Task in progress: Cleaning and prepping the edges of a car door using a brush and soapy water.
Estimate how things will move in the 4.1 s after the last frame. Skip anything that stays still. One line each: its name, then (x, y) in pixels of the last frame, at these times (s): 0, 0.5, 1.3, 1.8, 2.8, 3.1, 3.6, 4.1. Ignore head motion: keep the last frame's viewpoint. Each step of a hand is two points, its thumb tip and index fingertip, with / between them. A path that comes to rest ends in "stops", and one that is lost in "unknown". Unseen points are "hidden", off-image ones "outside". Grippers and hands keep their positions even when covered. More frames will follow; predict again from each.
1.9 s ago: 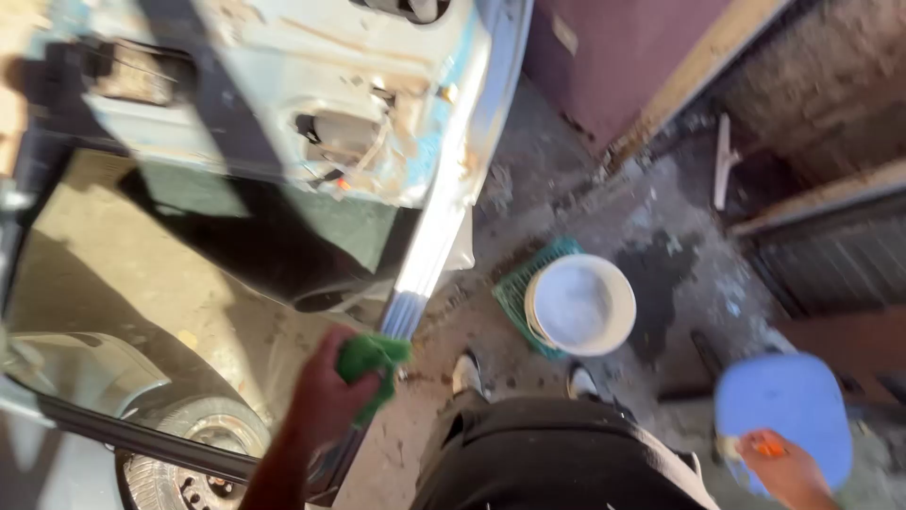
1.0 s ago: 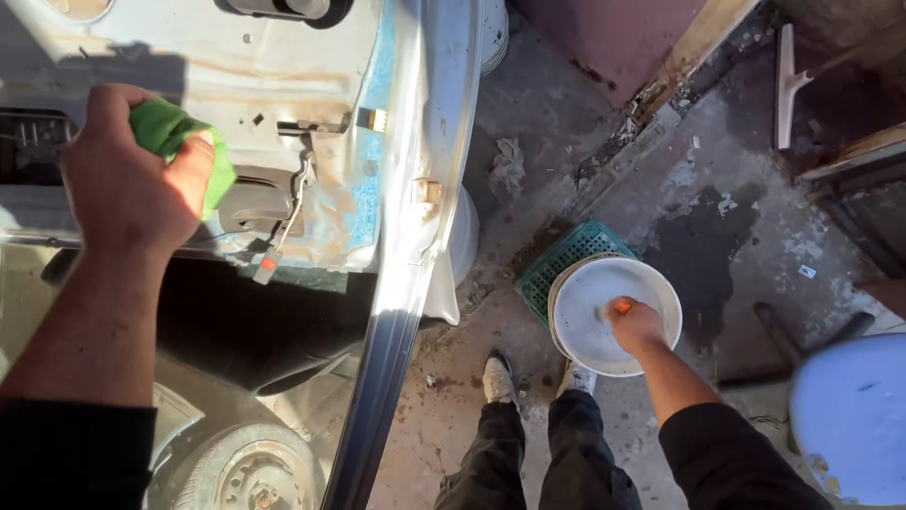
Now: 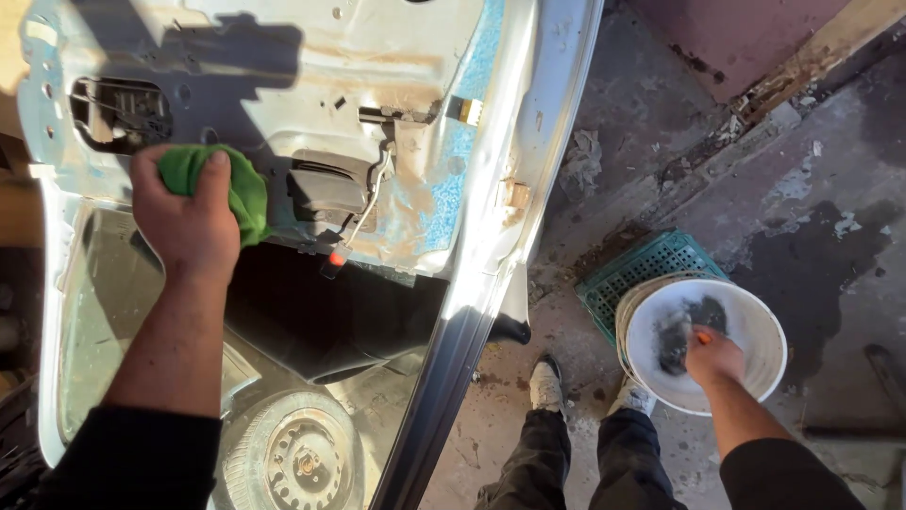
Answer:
green cloth: (215, 184) (232, 109) (233, 110) (228, 112) (232, 119) stops
paintbrush with orange handle: (694, 336) (765, 297) (580, 154) (556, 164) (560, 146) (572, 141) (556, 127) (568, 133)
left hand: (217, 163)/(183, 159) (242, 107)/(214, 97) (245, 110)/(217, 101) (244, 113)/(214, 104) (246, 122)/(216, 110) (240, 121)/(212, 113) (238, 125)/(213, 112) (246, 123)/(218, 113)
right hand: (691, 335)/(693, 332) (778, 298)/(778, 302) (587, 178)/(589, 166) (558, 192)/(558, 179) (554, 154)/(565, 148) (578, 154)/(581, 144) (551, 152)/(553, 137) (564, 154)/(567, 136)

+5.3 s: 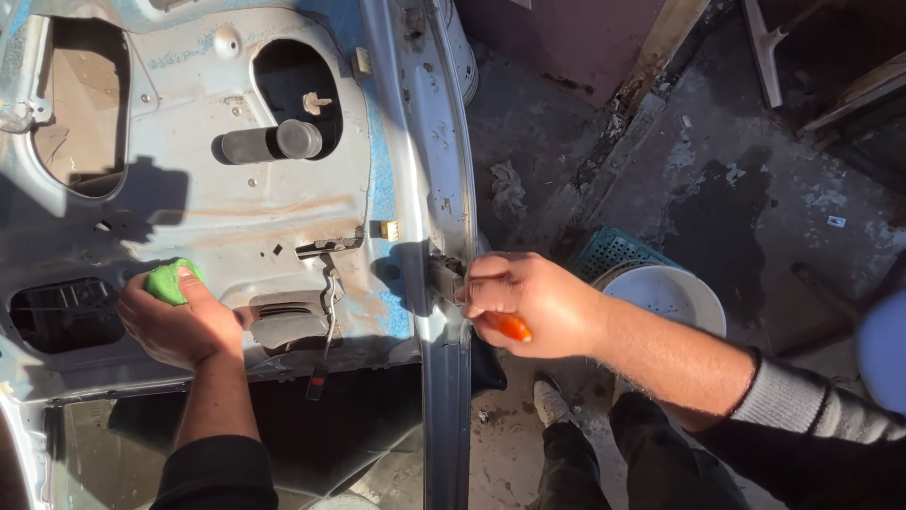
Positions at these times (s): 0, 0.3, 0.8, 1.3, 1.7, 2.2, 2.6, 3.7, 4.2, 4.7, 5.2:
paintbrush with orange handle: (478, 302) (489, 227) (484, 236) (480, 331) (485, 340) (489, 339) (493, 345) (482, 351) (479, 345) (526, 337) (672, 330)
right hand: (482, 323)/(476, 317) (485, 231)/(492, 227) (485, 246)/(489, 237) (478, 341)/(478, 335) (478, 346)/(475, 335) (478, 343)/(476, 335) (494, 364)/(484, 349) (498, 379)/(504, 378) (498, 371)/(491, 365) (530, 363)/(541, 363) (676, 331)/(676, 325)

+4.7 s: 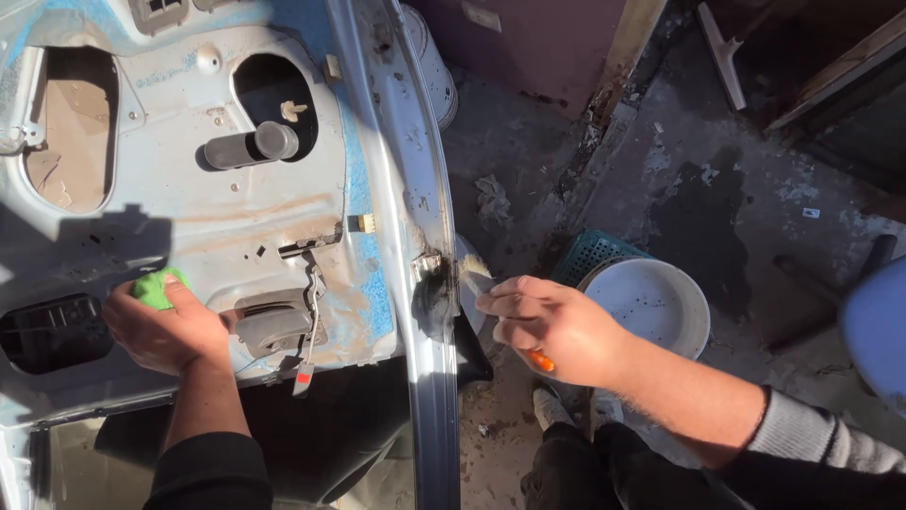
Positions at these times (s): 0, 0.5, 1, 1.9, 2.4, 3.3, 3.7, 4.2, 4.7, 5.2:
paintbrush with orange handle: (504, 313) (656, 315) (481, 320) (462, 327) (470, 333) (472, 244) (453, 213) (441, 210) (441, 204) (446, 196)
right hand: (510, 338)/(520, 337) (659, 316)/(660, 310) (473, 333)/(487, 326) (468, 339)/(467, 338) (468, 348)/(484, 349) (478, 257)/(481, 244) (458, 228)/(453, 208) (437, 220)/(448, 214) (437, 207)/(450, 201) (445, 197)/(452, 177)

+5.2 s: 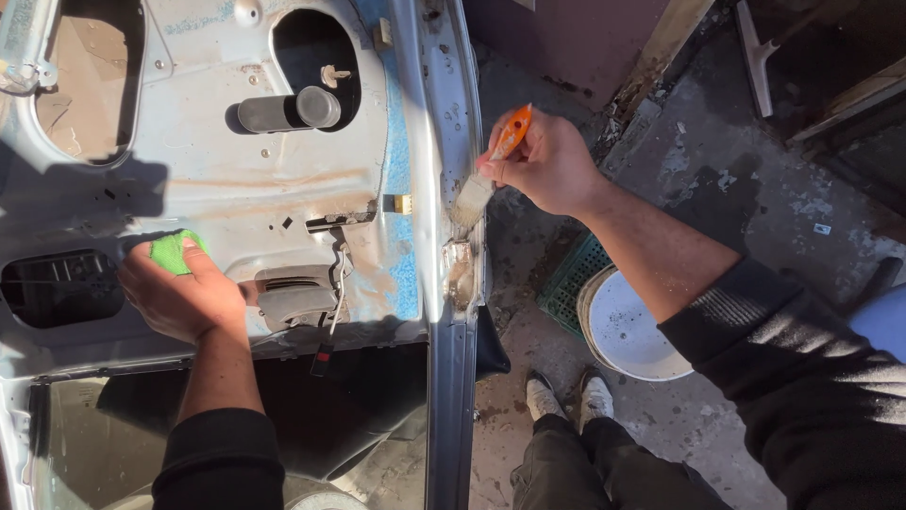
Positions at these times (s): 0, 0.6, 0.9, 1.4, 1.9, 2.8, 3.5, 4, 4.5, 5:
paintbrush with orange handle: (490, 169) (506, 219) (498, 227) (487, 224) (473, 248) (517, 192) (522, 207) (509, 291) (481, 323) (480, 332)
right hand: (489, 170)/(499, 149) (506, 235)/(518, 224) (496, 238)/(506, 227) (476, 237)/(502, 219) (465, 260)/(480, 238) (518, 196)/(529, 178) (521, 206)/(538, 192) (502, 310)/(513, 306) (487, 342)/(480, 330) (493, 352)/(479, 334)

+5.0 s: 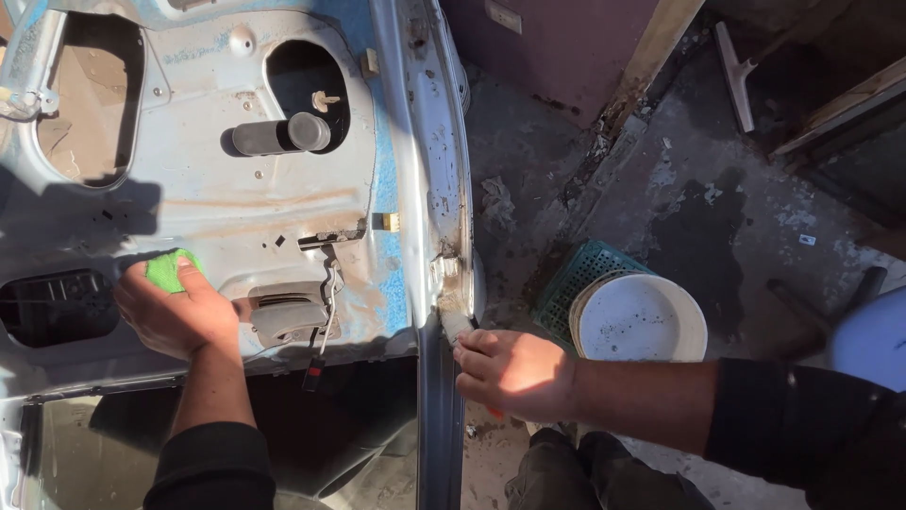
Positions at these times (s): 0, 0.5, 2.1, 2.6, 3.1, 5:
paintbrush with orange handle: (469, 350) (471, 332) (679, 386) (684, 387) (653, 408) (359, 330)
right hand: (482, 370)/(468, 352) (484, 356)/(475, 346) (671, 350)/(672, 356) (690, 333)/(677, 350) (678, 376)/(658, 393) (655, 317)/(651, 318)

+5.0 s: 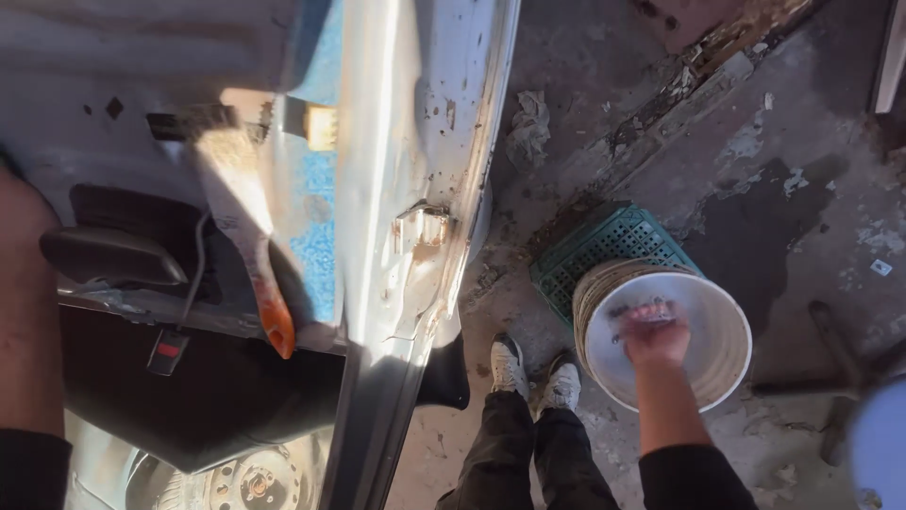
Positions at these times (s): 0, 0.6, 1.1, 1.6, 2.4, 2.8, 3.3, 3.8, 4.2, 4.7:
green cloth: hidden outside outside outside (1, 106) (5, 89) (33, 95) (8, 91) (25, 118) (58, 123)
left hand: (78, 140)/(30, 88) (5, 97)/outside (24, 99)/outside outside/(28, 67) (22, 104)/outside (30, 95)/outside (51, 95)/outside outside/(39, 92) (46, 120)/outside (68, 116)/(9, 111)
right hand: (668, 311)/(663, 311) (567, 192)/(559, 152) (665, 303)/(638, 308) (628, 368)/(636, 352) (573, 266)/(569, 227) (406, 347)/(399, 289) (659, 323)/(641, 327) (666, 320)/(652, 326) (493, 298)/(466, 283) (522, 256)/(514, 222)

